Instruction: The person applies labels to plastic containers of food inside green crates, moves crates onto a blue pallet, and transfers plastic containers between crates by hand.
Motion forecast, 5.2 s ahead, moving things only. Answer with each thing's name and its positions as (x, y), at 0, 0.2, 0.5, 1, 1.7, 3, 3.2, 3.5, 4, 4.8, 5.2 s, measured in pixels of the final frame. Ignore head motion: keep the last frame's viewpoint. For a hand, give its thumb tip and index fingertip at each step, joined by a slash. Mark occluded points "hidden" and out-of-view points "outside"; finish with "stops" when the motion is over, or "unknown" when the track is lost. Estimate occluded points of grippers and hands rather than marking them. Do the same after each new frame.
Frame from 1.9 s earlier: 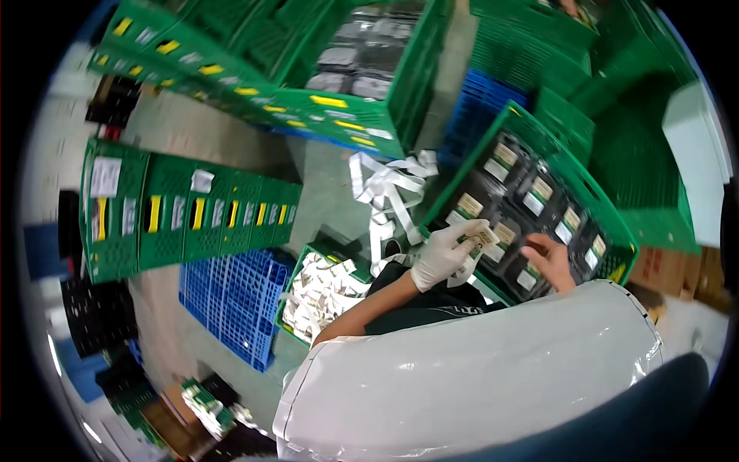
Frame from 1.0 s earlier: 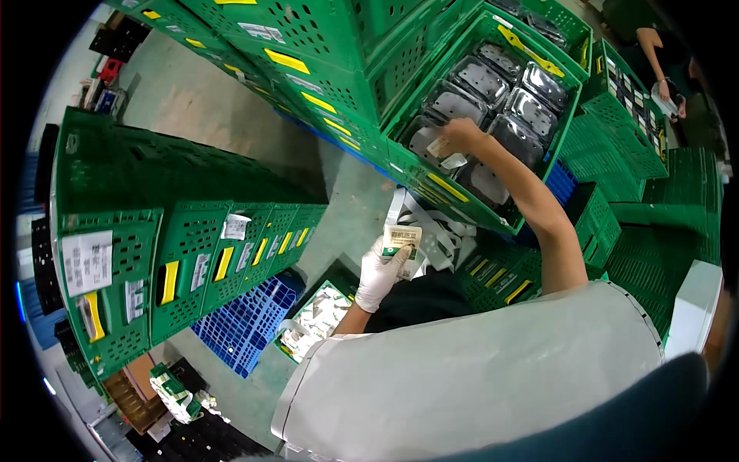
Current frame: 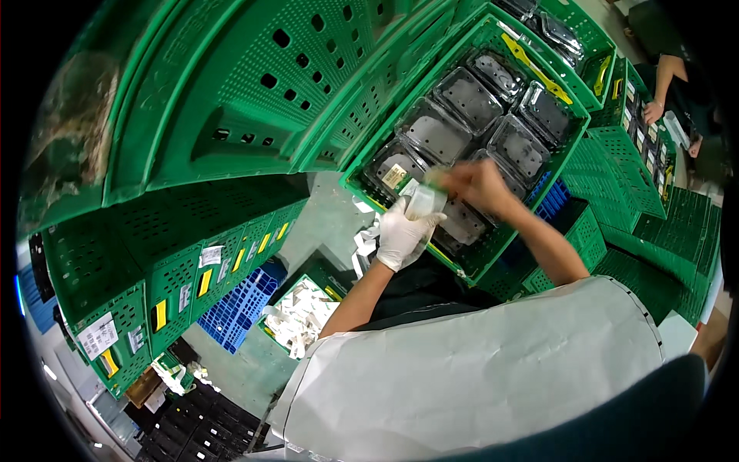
strip of green and beige product labels: (425, 204) (428, 210) (414, 212) (435, 190) (438, 170) (382, 210) (372, 233) (399, 226) (400, 201) (403, 153) (400, 184)
green crate of plastic food containers: (471, 148) (471, 148) (471, 148) (471, 148) (471, 148) (471, 148) (474, 141) (474, 145) (479, 179) (479, 205) (483, 211)
left hand: (437, 213)/(422, 208) (427, 223)/(421, 219) (415, 213)/(409, 200) (440, 181)/(432, 181) (440, 164)/(437, 146) (390, 219)/(391, 214) (383, 236)/(384, 234) (393, 234)/(388, 235) (392, 215)/(389, 212) (394, 164)/(391, 157) (386, 199)/(386, 192)
right hand: (443, 184)/(449, 181) (457, 129)/(461, 113) (439, 136)/(427, 121) (452, 172)/(457, 172) (463, 120)/(465, 99) (533, 55)/(543, 50) (558, 87)/(564, 87) (571, 93)/(576, 93) (587, 170)/(593, 173) (574, 246)/(578, 252) (574, 247)/(585, 246)

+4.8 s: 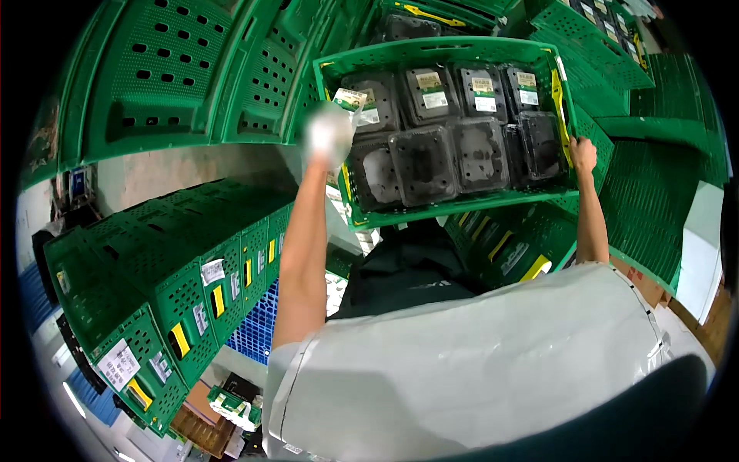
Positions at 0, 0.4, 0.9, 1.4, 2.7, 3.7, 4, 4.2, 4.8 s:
strip of green and beige product labels: (348, 107) (347, 131) (411, 236) (384, 257) (378, 251) (399, 247) (414, 230) (408, 234) (440, 225)
left hand: (342, 120)/(339, 116) (340, 150)/(337, 144) (400, 243)/(402, 225) (381, 248)/(382, 252) (382, 245)/(378, 235) (404, 240)/(393, 235) (408, 247)/(402, 236) (406, 247)/(406, 230) (444, 230)/(432, 221)
right hand: (569, 136)/(577, 142) (570, 137)/(581, 133) (421, 236)/(422, 232) (383, 266)/(392, 257) (391, 251)/(395, 242) (412, 247)/(414, 238) (485, 159)/(497, 137) (482, 161)/(481, 135) (463, 223)/(463, 221)

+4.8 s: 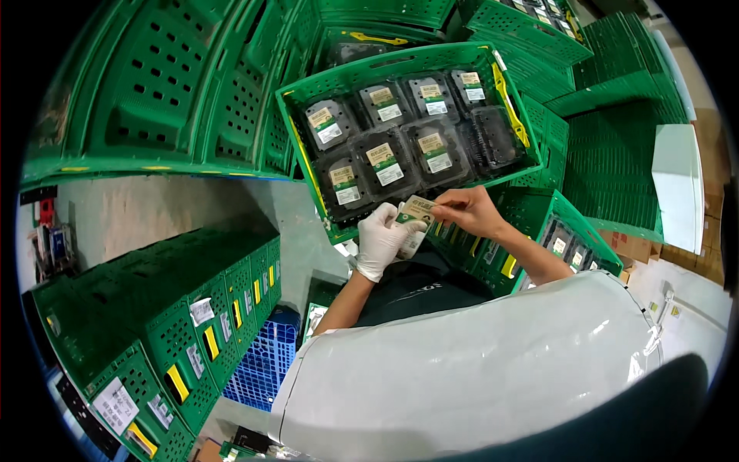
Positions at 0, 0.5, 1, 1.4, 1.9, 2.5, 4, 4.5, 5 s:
strip of green and beige product labels: (413, 219) (412, 199) (404, 199) (376, 278) (333, 396) outside (298, 336) (289, 351) (288, 327)
white sheet of small stickers: (465, 370) (465, 370) (465, 370) (465, 370) (465, 370) (357, 324) (396, 236) (369, 265) (372, 257)
left hand: (418, 224)/(405, 218) (403, 217)/(402, 208) (394, 216)/(393, 209) (305, 293)/(298, 282) (266, 368)/(279, 355) outside (335, 214)/(334, 220) (271, 243)/(275, 244) (266, 221)/(276, 219)
right hand: (434, 211)/(434, 210) (506, 132)/(514, 131) (447, 155)/(447, 144) (311, 248)/(306, 239) (210, 441)/(185, 430) (233, 459)/(216, 427) (341, 179)/(342, 176) (315, 115)/(324, 110) (379, 92)/(384, 89)

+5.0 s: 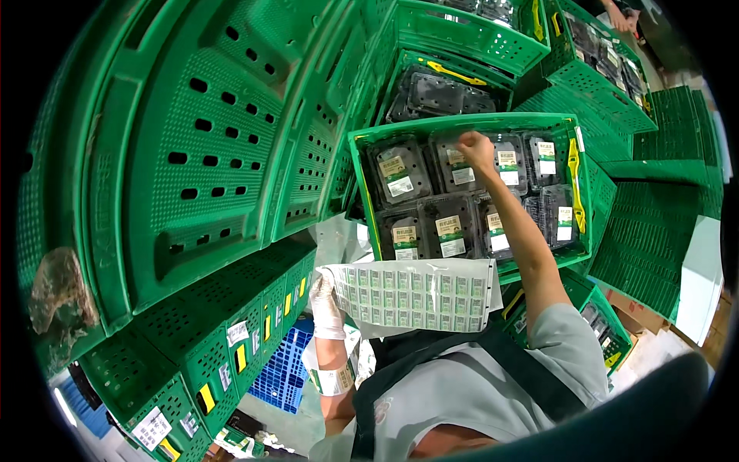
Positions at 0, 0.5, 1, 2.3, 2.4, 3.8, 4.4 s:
strip of green and beige product labels: (334, 378) (341, 371) (347, 374) (341, 364) (340, 364) (343, 366) (338, 373)
white sheet of small stickers: (410, 297) (413, 265) (417, 250) (420, 267) (417, 266) (398, 293) (392, 293)
left hand: (325, 273)/(334, 269) (336, 256)/(344, 252) (368, 259)/(362, 252) (373, 248)/(368, 249) (372, 247)/(368, 249) (366, 252)/(362, 254) (364, 261)/(361, 262)
right hand: (456, 144)/(461, 140) (504, 177)/(501, 183) (510, 246)/(513, 225) (500, 231)/(502, 223) (501, 214)/(502, 211) (558, 173)/(563, 171) (560, 201)/(567, 196)

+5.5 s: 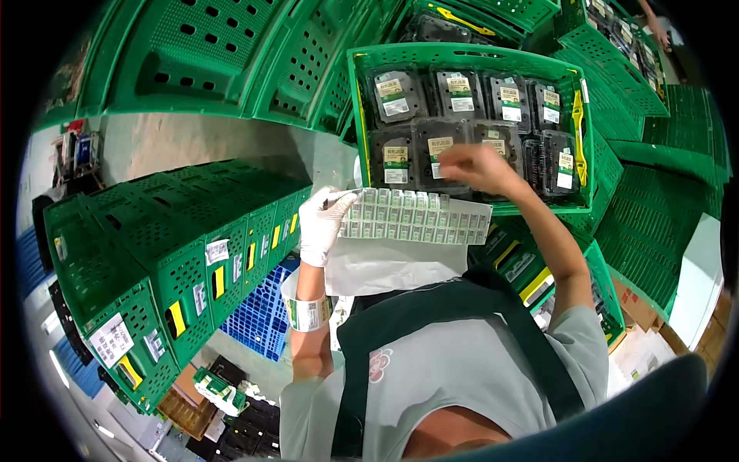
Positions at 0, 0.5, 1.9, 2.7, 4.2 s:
strip of green and beige product labels: (308, 313) (308, 314) (292, 325) (420, 361) (437, 386)
white sheet of small stickers: (406, 231) (404, 233) (394, 270) (518, 357) (504, 348)
left hand: (353, 198)/(346, 198) (354, 200)/(349, 202) (348, 231)/(345, 232) (514, 311)/(516, 304) (501, 315)/(502, 310)
right hand: (447, 173)/(447, 161) (440, 200)/(440, 193) (417, 251)/(426, 237) (532, 336)/(536, 326) (580, 272)/(585, 275)

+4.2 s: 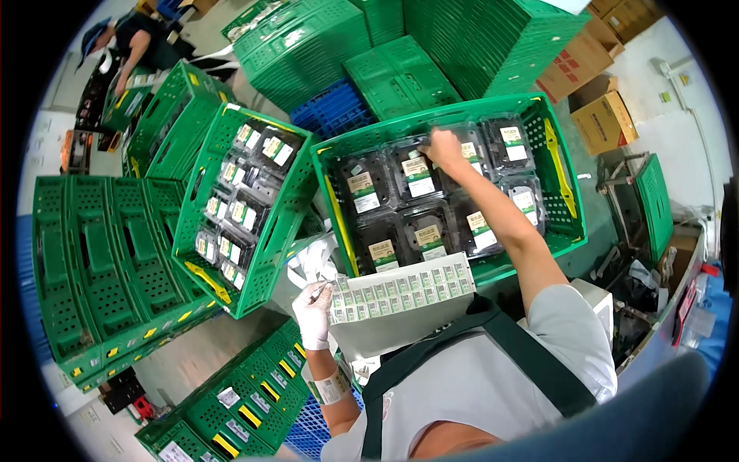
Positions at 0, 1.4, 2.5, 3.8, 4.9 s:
strip of green and beige product labels: (329, 388) (376, 376) (361, 388) (337, 411) (337, 409)
white sheet of small stickers: (401, 300) (458, 283) (447, 305) (386, 326) (370, 322)
left hand: (329, 288)/(328, 284) (404, 263)/(395, 247) (374, 277)/(379, 277) (308, 322)/(315, 318) (297, 325)/(305, 320)
right hand: (420, 148)/(434, 140) (444, 212)/(438, 206) (506, 203)/(504, 202) (485, 193)/(490, 190) (419, 264)/(416, 244)

